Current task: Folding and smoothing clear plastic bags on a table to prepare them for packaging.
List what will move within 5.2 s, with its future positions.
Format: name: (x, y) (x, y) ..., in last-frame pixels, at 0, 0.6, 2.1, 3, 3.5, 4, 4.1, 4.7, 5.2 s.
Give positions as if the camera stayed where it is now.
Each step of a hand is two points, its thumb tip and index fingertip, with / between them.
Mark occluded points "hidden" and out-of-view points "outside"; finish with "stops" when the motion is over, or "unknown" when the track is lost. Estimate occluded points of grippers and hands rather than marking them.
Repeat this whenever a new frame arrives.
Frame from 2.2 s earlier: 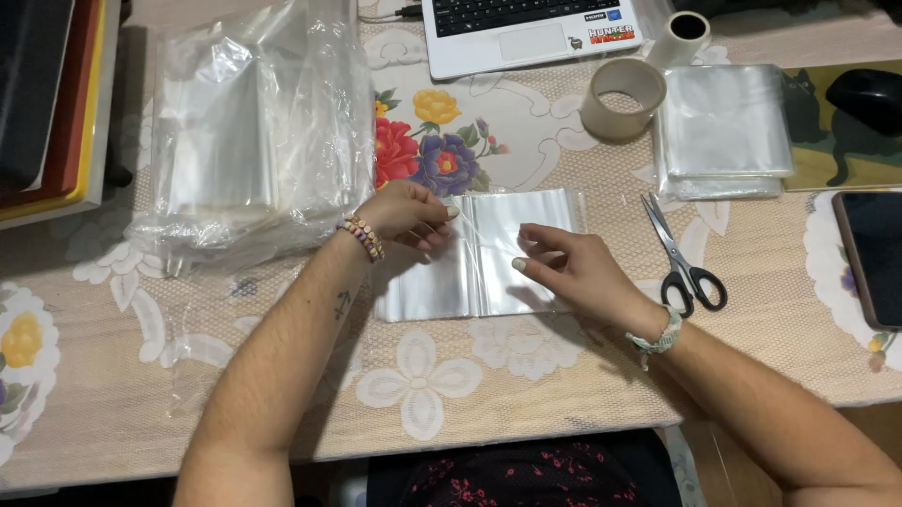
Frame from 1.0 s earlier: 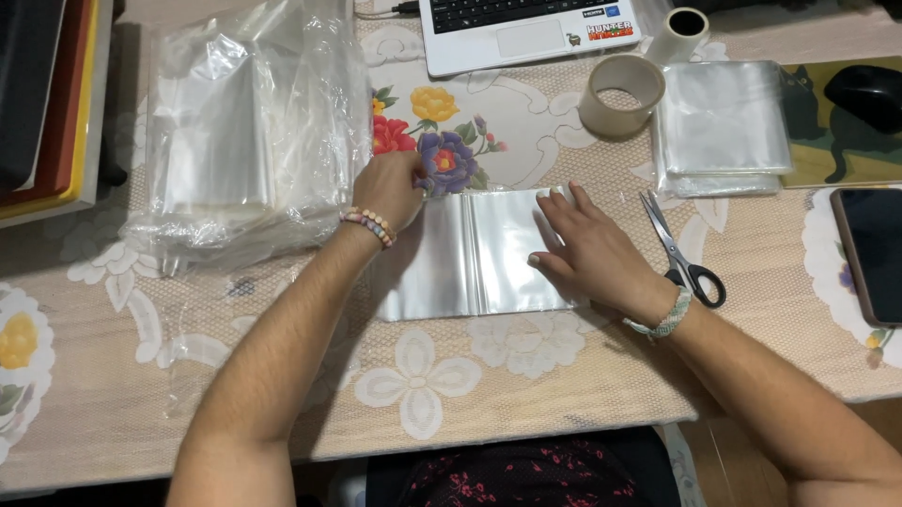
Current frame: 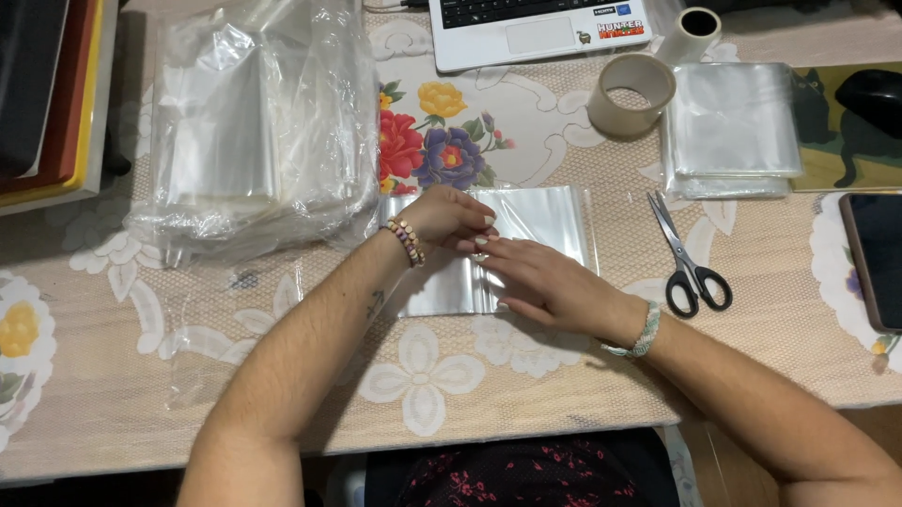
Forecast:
left hand: (489, 222)/(493, 218) (501, 216)/(495, 218) (501, 190)/(509, 225) (418, 198)/(415, 189) (489, 206)/(487, 218) (443, 231)/(441, 203) (427, 226)/(423, 196) (494, 275)/(500, 250) (485, 230)/(490, 234)
right hand: (500, 303)/(474, 259) (521, 256)/(548, 187) (530, 245)/(522, 218) (542, 229)/(549, 211) (504, 252)/(504, 249) (546, 233)/(551, 190) (549, 245)/(558, 196) (534, 252)/(548, 218) (513, 279)/(513, 236)

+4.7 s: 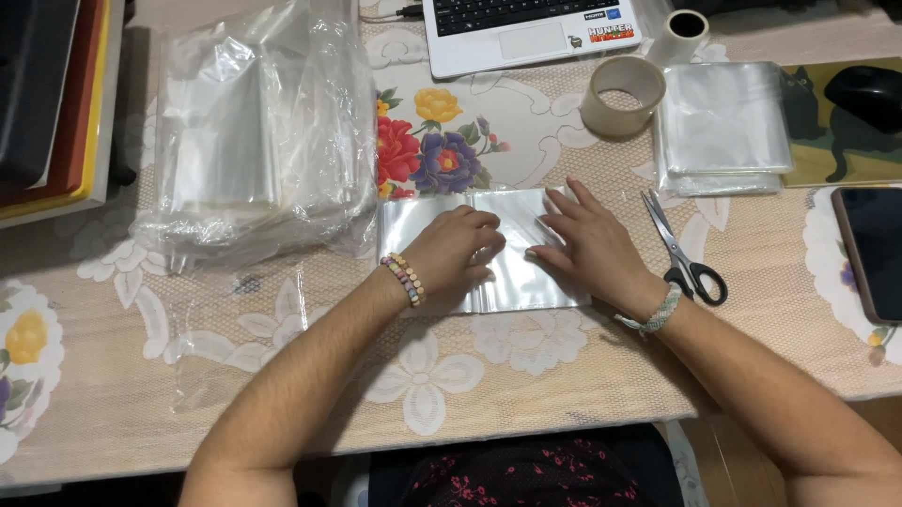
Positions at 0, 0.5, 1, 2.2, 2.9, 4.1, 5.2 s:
left hand: (491, 277)/(497, 253) (482, 233)/(486, 238) (484, 220)/(474, 230) (448, 223)/(446, 218) (486, 268)/(497, 243) (422, 210)/(421, 191) (442, 217)/(439, 224)
right hand: (530, 254)/(543, 220) (510, 280)/(509, 238) (524, 249)/(525, 219) (527, 244)/(535, 205) (542, 253)/(548, 202) (542, 253)/(546, 195) (525, 247)/(523, 207)

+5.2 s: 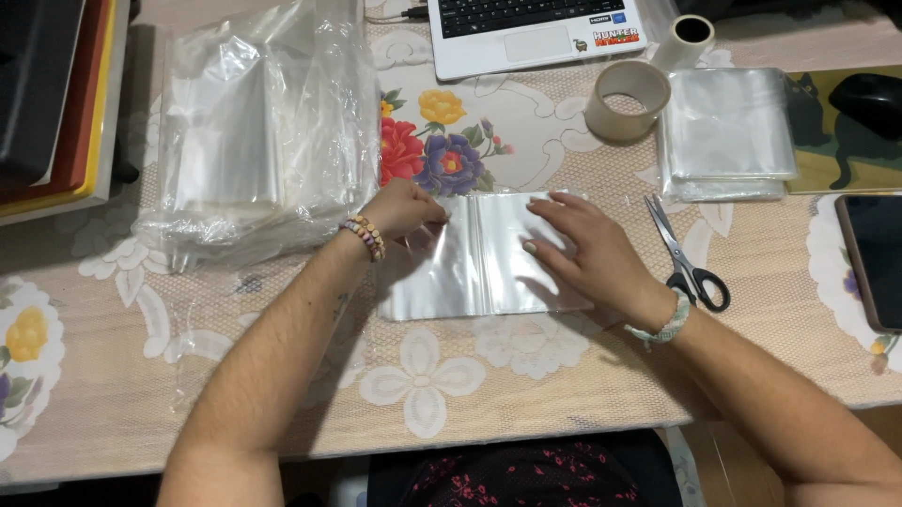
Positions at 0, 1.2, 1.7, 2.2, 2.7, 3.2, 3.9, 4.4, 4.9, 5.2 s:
left hand: (445, 218)/(441, 224) (487, 232)/(490, 248) (483, 235)/(483, 240) (425, 217)/(426, 210) (499, 207)/(498, 230) (467, 226)/(461, 227) (418, 213)/(411, 191) (514, 194)/(510, 237) (457, 227)/(454, 236) (408, 202)/(406, 196)
right hand: (528, 248)/(526, 208) (507, 296)/(484, 256) (504, 290)/(495, 270) (541, 240)/(554, 200) (522, 253)/(515, 218) (541, 232)/(540, 200) (538, 247)/(564, 200) (532, 256)/(529, 243) (536, 244)/(552, 192) (532, 241)/(561, 196)

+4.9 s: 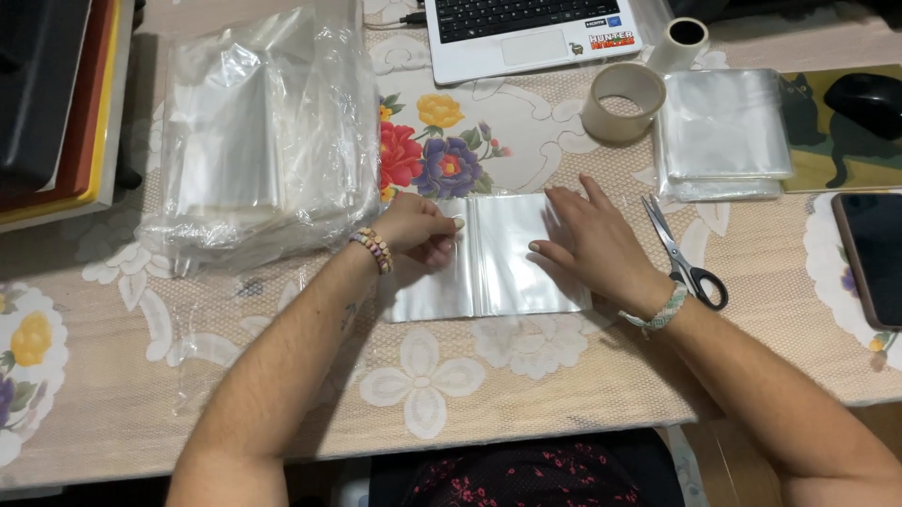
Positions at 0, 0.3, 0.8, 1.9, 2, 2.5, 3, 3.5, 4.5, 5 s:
left hand: (455, 230)/(452, 239) (406, 206)/(404, 200) (487, 286)/(496, 256) (462, 194)/(464, 228) (458, 184)/(465, 231) (434, 234)/(436, 224) (465, 211)/(456, 203) (414, 208)/(410, 188) (467, 221)/(472, 213) (465, 208)/(463, 201)
right hand: (532, 246)/(548, 194) (529, 243)/(558, 198) (528, 252)/(552, 209) (512, 249)/(518, 252) (489, 261)/(496, 263) (466, 268)/(479, 273) (539, 229)/(538, 212) (537, 229)/(540, 225) (508, 256)/(505, 251) (511, 252)/(510, 247)

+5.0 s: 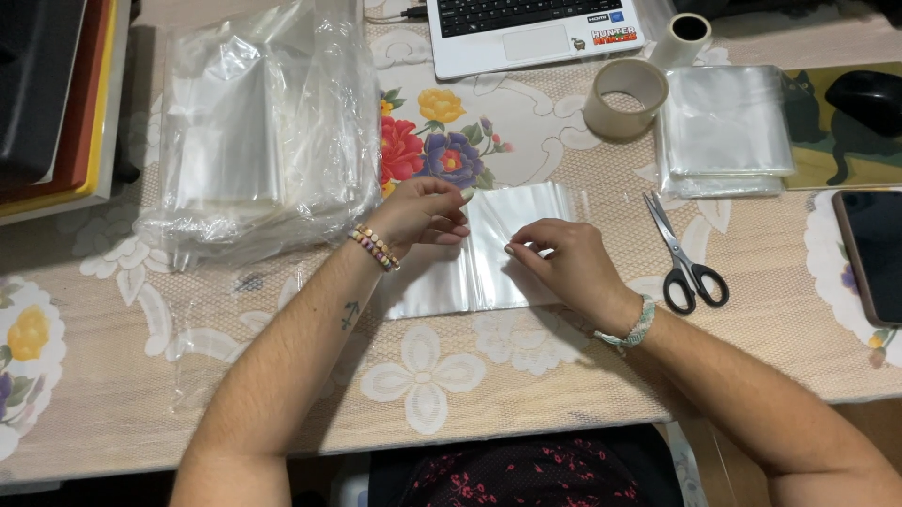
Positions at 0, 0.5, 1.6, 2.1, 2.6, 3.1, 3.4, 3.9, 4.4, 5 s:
left hand: (466, 203)/(463, 197) (465, 222)/(463, 200) (400, 216)/(406, 218) (455, 209)/(455, 216) (403, 213)/(408, 185) (474, 283)/(474, 251) (486, 274)/(475, 252) (421, 226)/(424, 214) (478, 275)/(484, 243) (457, 187)/(475, 230)
right hand: (512, 247)/(510, 242) (506, 251)/(510, 242) (531, 237)/(522, 224) (466, 299)/(453, 290) (526, 233)/(539, 193) (520, 243)/(544, 198) (506, 250)/(517, 243) (482, 285)/(474, 240) (530, 236)/(551, 196) (486, 304)/(477, 251)

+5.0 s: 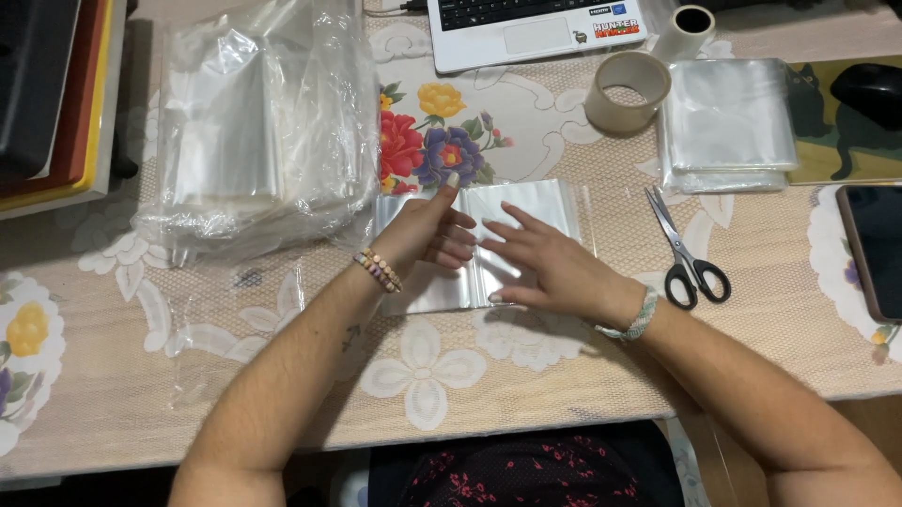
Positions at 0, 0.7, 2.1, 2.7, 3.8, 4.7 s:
left hand: (457, 183)/(475, 227) (440, 217)/(442, 208) (422, 225)/(419, 197) (484, 274)/(477, 241) (459, 236)/(462, 216) (487, 241)/(483, 240)
right hand: (485, 301)/(476, 247) (533, 237)/(547, 190) (524, 237)/(533, 191) (520, 238)/(545, 196) (530, 241)/(545, 182) (510, 267)/(513, 240)

